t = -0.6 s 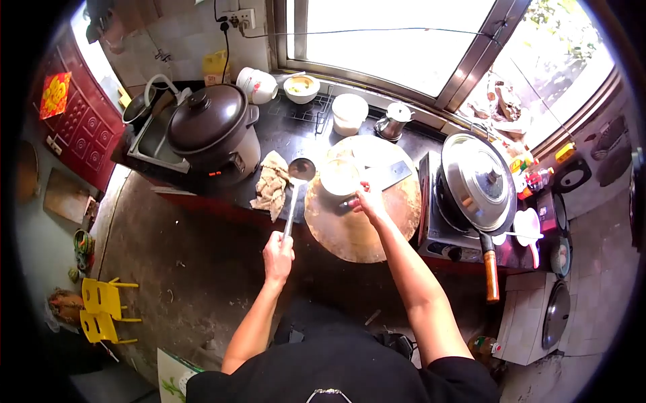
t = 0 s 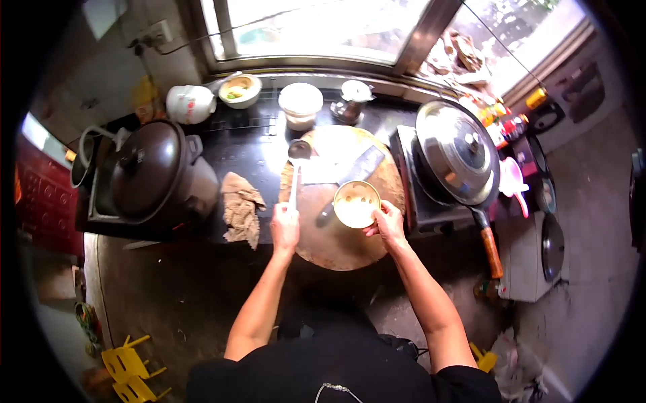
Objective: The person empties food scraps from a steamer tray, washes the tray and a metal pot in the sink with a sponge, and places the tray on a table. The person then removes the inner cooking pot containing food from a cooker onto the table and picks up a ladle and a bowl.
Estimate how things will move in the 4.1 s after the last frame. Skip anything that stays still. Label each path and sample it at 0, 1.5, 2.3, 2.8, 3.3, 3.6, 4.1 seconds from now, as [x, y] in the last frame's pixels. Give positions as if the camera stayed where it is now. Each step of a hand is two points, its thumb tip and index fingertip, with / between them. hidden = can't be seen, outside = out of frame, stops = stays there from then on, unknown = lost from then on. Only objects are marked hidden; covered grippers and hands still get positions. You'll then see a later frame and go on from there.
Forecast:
steel ladle with shiny handle: [296, 173] [278, 180] stops
small yellowish bowl: [356, 204] [385, 218] stops
white bowl: hidden [493, 196] [497, 191] [502, 233] [541, 187] [544, 206] [515, 333]
steel ladle with grey handle: hidden [510, 193] [536, 172] [559, 164] [563, 158] [554, 177] [522, 300]
left hand: [293, 209]/[289, 208] [493, 237]/[489, 237] [490, 203]/[476, 196] [497, 242]/[490, 243] [537, 199]/[529, 193] [534, 220]/[528, 217] [506, 337]/[494, 343]
right hand: [374, 210]/[370, 205] [519, 226]/[516, 221] [550, 177]/[546, 177] [570, 168]/[567, 169] [575, 168]/[572, 167] [569, 170]/[565, 171] [549, 261]/[542, 267]

